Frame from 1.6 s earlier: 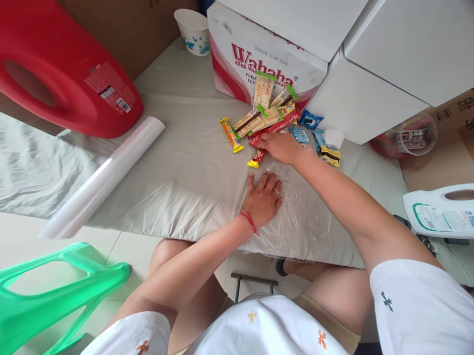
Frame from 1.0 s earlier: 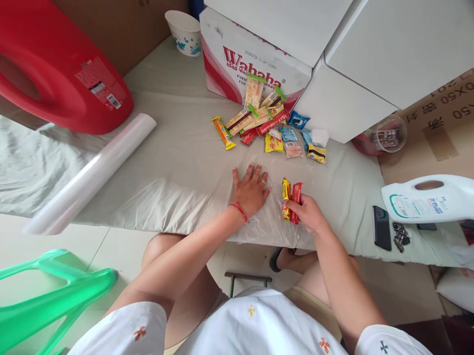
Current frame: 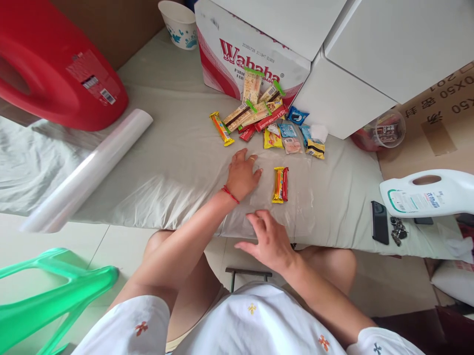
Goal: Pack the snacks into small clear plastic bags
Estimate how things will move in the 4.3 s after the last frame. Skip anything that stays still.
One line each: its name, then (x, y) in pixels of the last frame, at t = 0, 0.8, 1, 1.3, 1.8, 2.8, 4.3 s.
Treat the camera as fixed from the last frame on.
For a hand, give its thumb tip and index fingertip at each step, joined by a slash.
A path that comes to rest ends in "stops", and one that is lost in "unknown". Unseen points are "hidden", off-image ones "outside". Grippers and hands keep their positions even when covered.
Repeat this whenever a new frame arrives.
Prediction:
yellow snack bar: (278, 185) (278, 185) (278, 185) (278, 185) (278, 185) (274, 191) (263, 180)
clear plastic film sheet: (276, 195) (314, 190) (319, 190) (320, 190) (311, 184) (298, 186) (293, 186)
left hand: (260, 170)/(256, 156) (274, 162)/(281, 153) (286, 167)/(301, 155) (302, 166)/(297, 165) (277, 152)/(275, 153) (280, 174)/(283, 177) (276, 199)/(286, 186)
right hand: (240, 239)/(246, 216) (325, 213)/(324, 215) (331, 212)/(330, 215) (328, 213)/(326, 216) (314, 217)/(314, 219) (289, 196)/(284, 196) (279, 217)/(272, 205)

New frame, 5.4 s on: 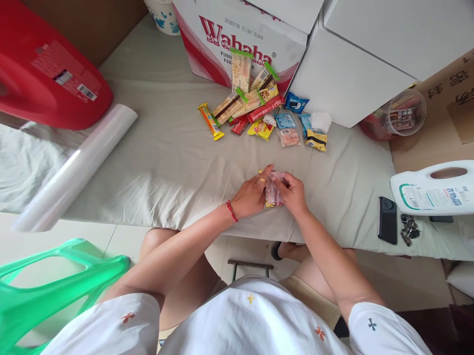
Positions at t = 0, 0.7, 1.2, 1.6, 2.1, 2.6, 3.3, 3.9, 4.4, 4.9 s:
yellow snack bar: (267, 189) (261, 177) (258, 190) (256, 186) (257, 184) (256, 182) (271, 165) (328, 196) (391, 112) (391, 112)
red snack bar: (275, 189) (270, 187) (265, 190) (263, 188) (264, 187) (264, 187) (280, 169) (334, 189) (394, 118) (394, 118)
clear plastic film sheet: (272, 188) (266, 181) (262, 189) (260, 186) (261, 185) (261, 184) (275, 168) (330, 193) (393, 115) (393, 115)
left hand: (262, 195)/(273, 164) (266, 185)/(256, 163) (260, 165)/(257, 169) (253, 164)/(254, 164) (267, 164)/(265, 183) (269, 171)/(270, 178) (273, 182)/(269, 187) (273, 193)/(263, 201) (265, 187)/(272, 184) (250, 172)/(257, 175)
right hand: (273, 176)/(271, 179) (270, 171)/(269, 168) (269, 168)/(272, 173) (268, 174)/(267, 169) (273, 172)/(271, 168) (273, 187)/(276, 166) (272, 181)/(274, 189) (343, 187)/(345, 194) (343, 160)/(343, 168) unknown

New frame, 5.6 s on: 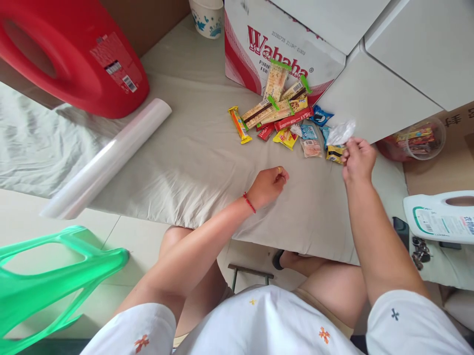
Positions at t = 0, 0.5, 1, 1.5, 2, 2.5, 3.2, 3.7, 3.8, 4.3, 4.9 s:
clear plastic film sheet: (321, 157) (297, 175) (305, 181) (300, 165) (293, 178) (306, 177) (292, 169) (292, 172) (302, 173) (310, 177) (290, 174)
left hand: (284, 180)/(287, 182) (293, 178)/(285, 179) (303, 177)/(288, 180) (279, 154)/(272, 161) (279, 154)/(273, 159) (301, 192)/(298, 190) (274, 149)/(266, 155) (271, 154)/(266, 159) (274, 156)/(269, 162) (289, 163)/(280, 162) (272, 146)/(268, 161)

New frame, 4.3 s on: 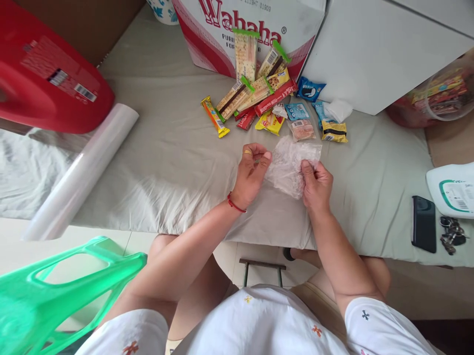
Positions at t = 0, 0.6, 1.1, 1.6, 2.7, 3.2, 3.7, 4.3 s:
clear plastic film sheet: (291, 165) (268, 164) (261, 169) (285, 181) (328, 194) (294, 201) (297, 188) (302, 165)
left hand: (270, 152)/(263, 152) (246, 134)/(247, 153) (246, 137)/(249, 156) (249, 145)/(247, 158) (286, 192)/(297, 152) (289, 221)/(301, 182) (281, 185)/(270, 181) (269, 182)/(277, 189)
right hand: (304, 161)/(301, 169) (307, 158)/(307, 162) (261, 178)/(260, 171) (338, 175)/(339, 177) (321, 226)/(312, 233) (283, 184)/(290, 194) (310, 187)/(307, 180) (309, 190)/(301, 187)

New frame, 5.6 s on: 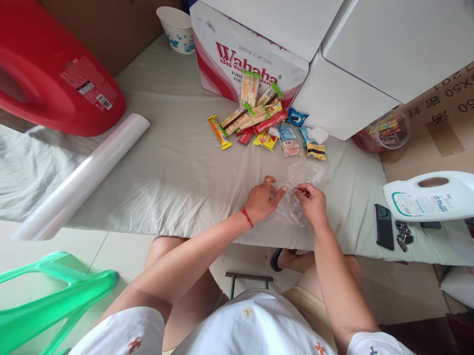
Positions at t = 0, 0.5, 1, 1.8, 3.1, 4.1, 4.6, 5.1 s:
clear plastic film sheet: (298, 191) (285, 181) (288, 180) (277, 188) (270, 205) (267, 201) (269, 198) (272, 198)
left hand: (284, 188)/(277, 186) (265, 169)/(266, 179) (253, 159)/(254, 168) (261, 164)/(258, 175) (277, 181)/(273, 182) (244, 162)/(244, 174) (242, 163)/(236, 155) (257, 176)/(257, 164)
right hand: (295, 188)/(294, 190) (296, 180)/(296, 181) (311, 211)/(312, 215) (289, 173)/(291, 176) (270, 182)/(274, 184) (300, 177)/(303, 182) (306, 183)/(306, 186) (313, 187)/(314, 189)

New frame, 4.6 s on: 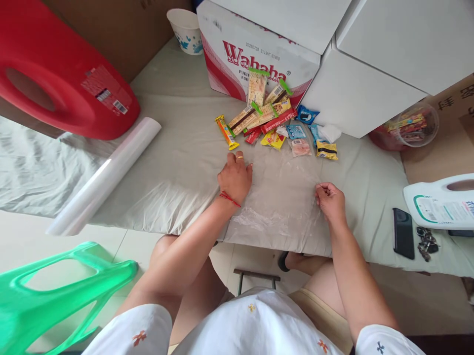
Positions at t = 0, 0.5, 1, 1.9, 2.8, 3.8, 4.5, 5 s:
clear packet with pink snack: (300, 148) (300, 148) (300, 148) (292, 170) (266, 187) stops
yellow packet with black stripe: (327, 151) (327, 151) (327, 151) (327, 151) hidden (273, 198) stops
left hand: (249, 164)/(243, 155) (264, 177)/(265, 164) (260, 180)/(260, 165) (263, 181)/(260, 165) (262, 180)/(261, 165) (253, 166)/(243, 152) (236, 186)/(234, 191) (246, 178)/(240, 187)
right hand: (315, 184)/(316, 188) (323, 189)/(324, 191) (288, 214)/(279, 206) (291, 173)/(296, 169) unknown

